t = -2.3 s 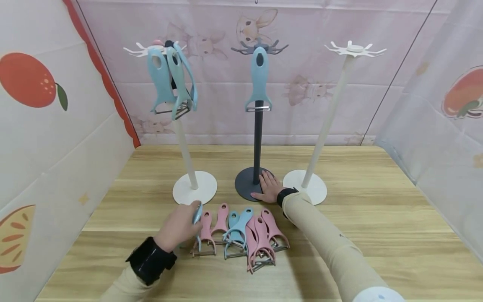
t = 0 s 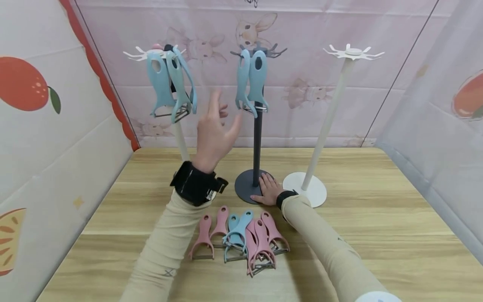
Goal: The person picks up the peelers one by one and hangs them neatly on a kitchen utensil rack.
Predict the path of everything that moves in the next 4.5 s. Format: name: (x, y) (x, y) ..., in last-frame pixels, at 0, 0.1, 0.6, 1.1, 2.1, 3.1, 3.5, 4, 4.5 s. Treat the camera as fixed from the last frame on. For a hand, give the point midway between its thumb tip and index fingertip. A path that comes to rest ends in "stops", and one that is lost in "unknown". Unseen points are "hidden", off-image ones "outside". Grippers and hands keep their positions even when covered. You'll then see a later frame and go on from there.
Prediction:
pink peeler: (204, 237) (204, 237) (204, 237) (204, 238) (207, 208) (224, 82) (228, 77) (235, 77) (235, 80)
left hand: (230, 102) (229, 117) (221, 179) (210, 229) (205, 208) (219, 82) (225, 72) (229, 75) (218, 118)

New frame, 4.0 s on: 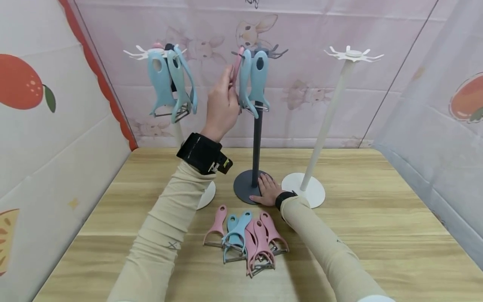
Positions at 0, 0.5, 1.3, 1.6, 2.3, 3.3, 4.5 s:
pink peeler: (218, 225) (218, 225) (219, 224) (219, 223) (218, 183) (221, 76) (238, 70)
left hand: (230, 75) (218, 118) (219, 212) (216, 221) (216, 175) (219, 69) (236, 62)

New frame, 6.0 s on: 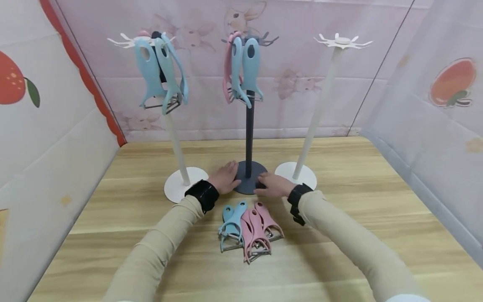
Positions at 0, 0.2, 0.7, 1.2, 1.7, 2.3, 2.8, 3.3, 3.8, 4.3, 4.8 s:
pink peeler: (267, 221) (267, 221) (263, 216) (264, 213) (275, 161) (275, 73) (266, 67) stops
left hand: (236, 171) (237, 175) (239, 180) stops
right hand: (252, 185) (256, 198) (259, 214) (264, 219) (272, 159) (272, 73) (262, 66) (267, 81) (274, 122) (275, 165) (288, 186)

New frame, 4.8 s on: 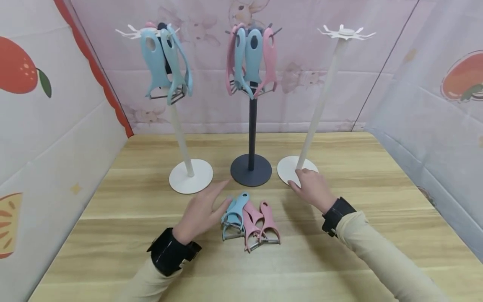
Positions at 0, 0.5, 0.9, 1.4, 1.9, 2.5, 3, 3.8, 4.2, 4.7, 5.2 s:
light blue peeler: (236, 211) (236, 211) (236, 209) (240, 208) (246, 198) (296, 121) (337, 61) (338, 65) stops
left hand: (227, 189) (228, 202) (234, 205) (238, 206) (242, 204) (293, 124) (330, 75) (309, 99) (280, 142) (252, 195) (232, 213)

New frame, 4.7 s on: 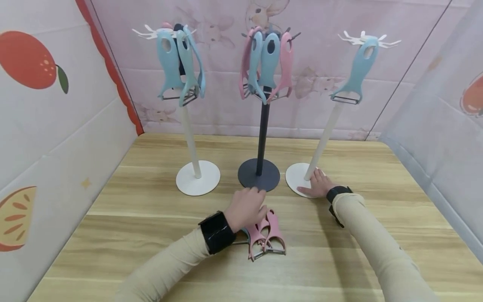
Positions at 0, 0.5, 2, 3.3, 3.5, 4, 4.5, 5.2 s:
light blue peeler: (243, 232) (238, 226) (243, 209) (346, 61) (346, 64) (339, 71) stops
left hand: (259, 202) (238, 220) (243, 202) (344, 58) (344, 62) (316, 97) (270, 173) (249, 224)

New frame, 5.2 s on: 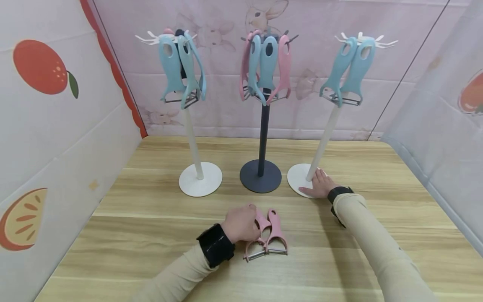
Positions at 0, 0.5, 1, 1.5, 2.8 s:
pink peeler: (252, 237) (236, 233) (250, 211) (295, 149) (323, 59)
left hand: (251, 224) (240, 222) (250, 202) (294, 142) (320, 57)

